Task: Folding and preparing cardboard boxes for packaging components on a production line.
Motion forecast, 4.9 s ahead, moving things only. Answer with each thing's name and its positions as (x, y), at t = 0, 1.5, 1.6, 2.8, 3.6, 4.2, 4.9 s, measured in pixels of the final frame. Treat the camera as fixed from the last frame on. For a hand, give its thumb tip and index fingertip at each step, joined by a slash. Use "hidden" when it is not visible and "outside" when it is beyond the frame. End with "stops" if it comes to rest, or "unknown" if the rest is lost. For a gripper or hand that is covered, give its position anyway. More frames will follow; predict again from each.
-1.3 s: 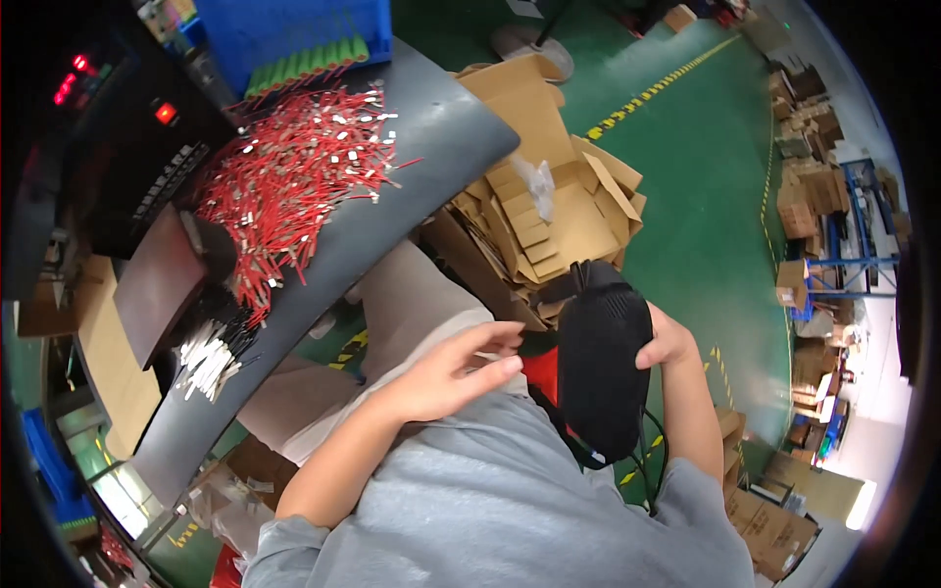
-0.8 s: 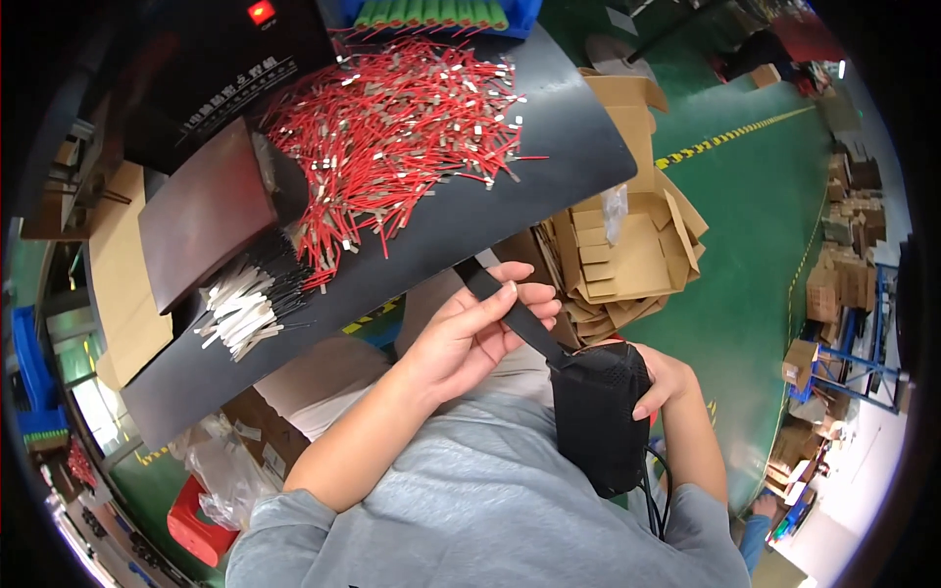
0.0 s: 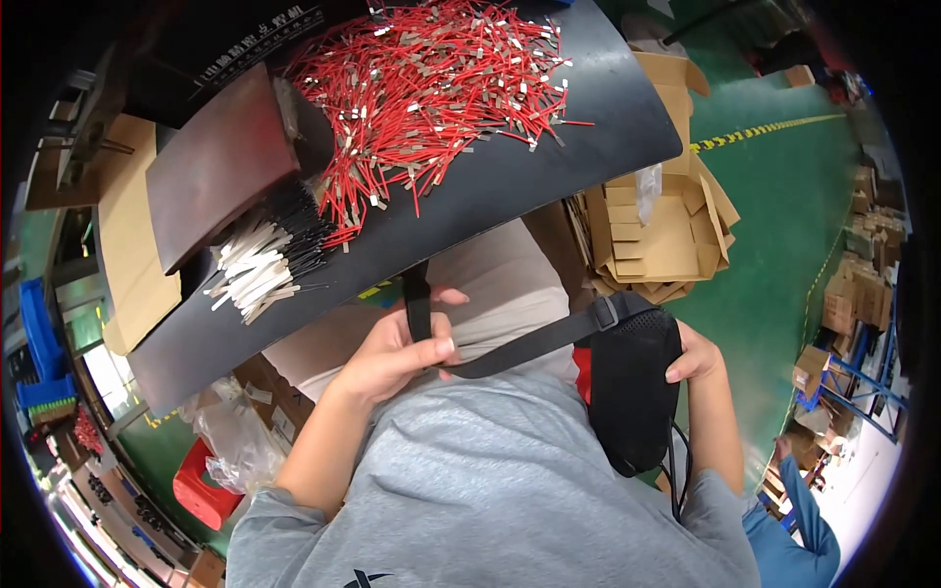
black waist pouch with strap: (634, 388) (640, 384) (640, 385) (651, 405) (640, 402) (642, 405) (646, 380)
left hand: (449, 337)/(456, 310) (422, 384)/(406, 356) (420, 380)/(405, 356) (584, 379)/(579, 374) (584, 368)/(589, 359) (557, 334)/(549, 330) (376, 392)/(382, 376)
right hand: (673, 382)/(623, 330) (671, 371)/(636, 325) (671, 370)/(636, 325) (655, 393)/(663, 361) (638, 389)/(677, 376) (617, 368)/(628, 351) (381, 578)/(358, 573)

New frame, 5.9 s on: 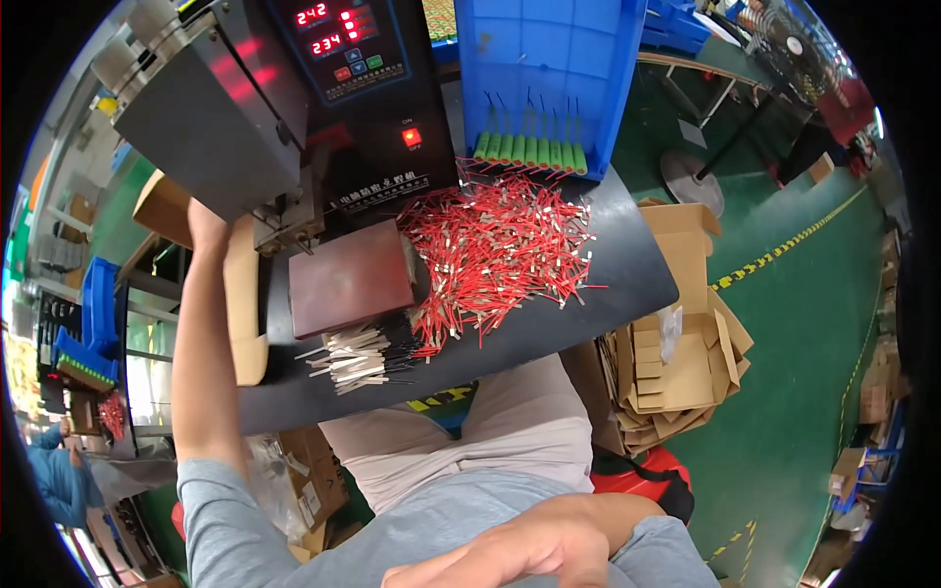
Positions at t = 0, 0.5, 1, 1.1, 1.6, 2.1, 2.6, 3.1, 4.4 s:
open cardboard mailer box: (221, 257) (123, 388) (284, 484) (281, 497) (302, 500) (283, 487) (478, 353) (686, 398) (690, 424)
left hand: (216, 190)/(207, 180) (121, 421)/(100, 393) (352, 565)/(361, 539) (356, 565)/(368, 541) (332, 558)/(353, 526) (331, 536)/(309, 508) (401, 516)/(412, 492) (610, 440)/(612, 419) (648, 450)/(651, 442)
right hand: outside (390, 541)/(369, 545) (287, 490)/(257, 363) (308, 487)/(269, 382) (362, 508)/(313, 438) (390, 498)/(363, 418) (629, 438)/(598, 405) (725, 448)/(703, 425) (739, 350)/(729, 343)

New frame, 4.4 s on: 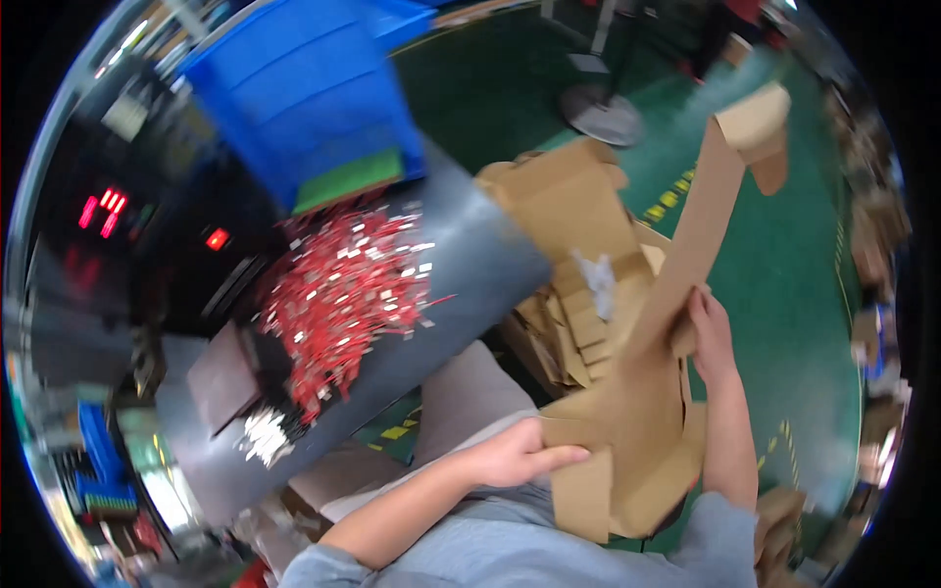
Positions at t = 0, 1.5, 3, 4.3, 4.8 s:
black waist pouch with strap: (661, 469) (661, 469) (658, 490) (657, 467) (649, 467)
open cardboard mailer box: (647, 397) (593, 293) (598, 286) stops
left hand: (584, 452)/(594, 436) (391, 411)/(398, 406) (400, 396)/(403, 390) (479, 447)/(484, 437) (634, 499)/(665, 504)
right hand: (691, 292)/(680, 286) (639, 288)/(642, 270) (663, 470)/(694, 447) (617, 522)/(610, 533) (603, 513)/(590, 520)

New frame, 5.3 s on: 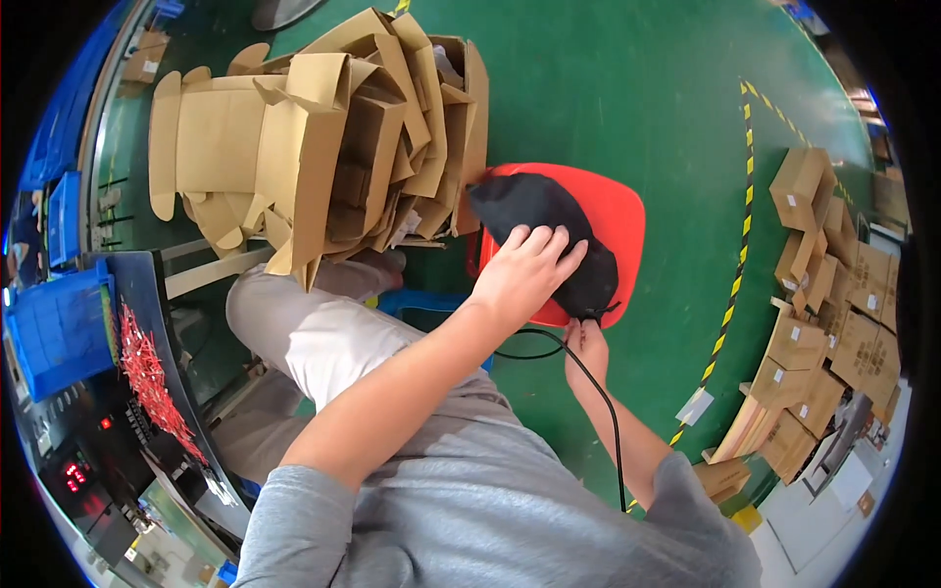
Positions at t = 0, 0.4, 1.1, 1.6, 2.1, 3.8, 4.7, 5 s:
black waist pouch with strap: (556, 240) (555, 250) (561, 242) (580, 196) (580, 197) hidden (561, 578) (580, 542)
left hand: (547, 273)/(583, 244) (508, 273)/(538, 232) (309, 423)/(298, 418) (270, 517)/(266, 489) (269, 505)/(268, 486) (656, 525)/(658, 518) (748, 361)/(752, 347) (775, 223)/(762, 217)
right hand: (572, 322)/(573, 335) (597, 327)/(611, 326) (533, 279)/(529, 179) (545, 247)/(537, 161) (561, 251)/(552, 182) (163, 350)/(204, 296) outside/(557, 565) (593, 571)/(582, 521)

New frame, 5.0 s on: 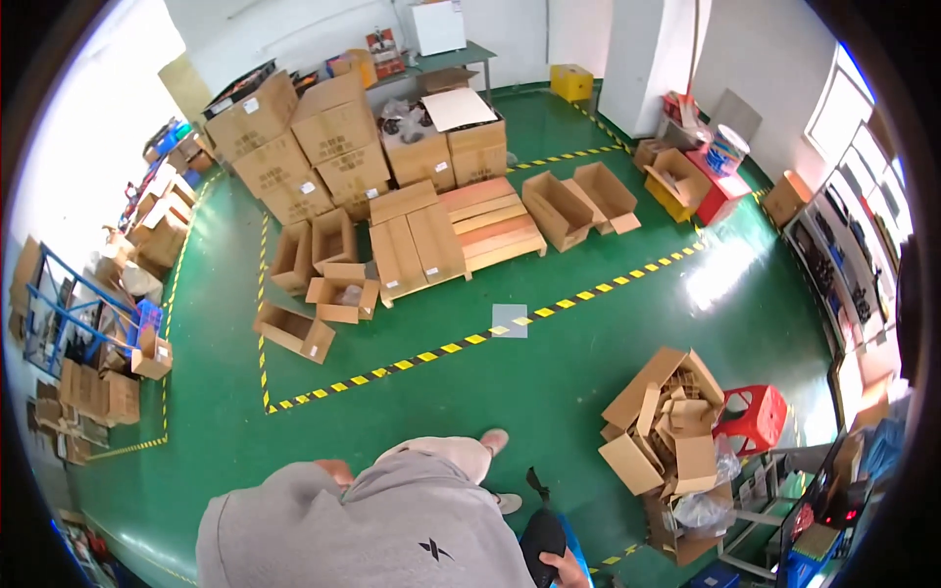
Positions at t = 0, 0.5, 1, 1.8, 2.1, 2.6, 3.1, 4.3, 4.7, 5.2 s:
black waist pouch with strap: (543, 547) (523, 454) (486, 311) (379, 242) (385, 253) (390, 268) (390, 301) (375, 312) (385, 320) (381, 320)
sealed brown carton: (396, 256) (396, 256) (396, 256) (396, 256) (396, 256) (396, 256) (393, 275) (380, 301) (389, 310) (385, 310)
left hand: (345, 493)/(348, 491) (360, 421)/(357, 425) (385, 330)/(385, 337) (276, 339)/(277, 342) (319, 281)/(316, 286) (390, 235)/(384, 231) (388, 236)/(380, 230) (363, 256)/(360, 270) (368, 272)/(369, 284) (371, 277)/(372, 290)
right hand: (539, 558)/(541, 536) (523, 467)/(544, 450) (478, 316)/(499, 288) (375, 238)/(390, 216) (384, 253)/(401, 234) (382, 263)/(400, 247) (426, 322)/(421, 324) (422, 318)/(419, 317) (440, 319)/(432, 314) (436, 316)/(428, 315)

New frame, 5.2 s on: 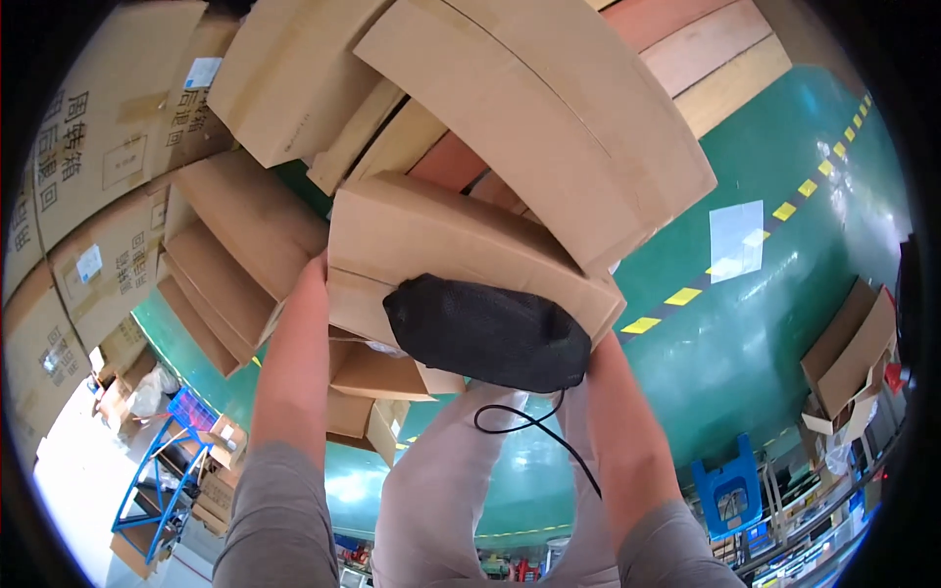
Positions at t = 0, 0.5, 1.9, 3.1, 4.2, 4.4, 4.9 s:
black waist pouch with strap: (487, 334) (517, 443) outside (757, 569) (786, 541) stops
sealed brown carton: (468, 279) (503, 433) outside outside (790, 573) stops
left hand: (386, 232)/(407, 252) (396, 277)/(426, 298) (786, 573)/(771, 563) (820, 539)/(812, 534) (810, 523)/(807, 521) (807, 526)/(804, 522) (798, 529)/(796, 525)
right hand: (598, 260)/(568, 246) (652, 310)/(631, 293) outside (722, 576)/(728, 568) (753, 550)/(759, 541) (754, 544)/(759, 536) (779, 537)/(776, 534)

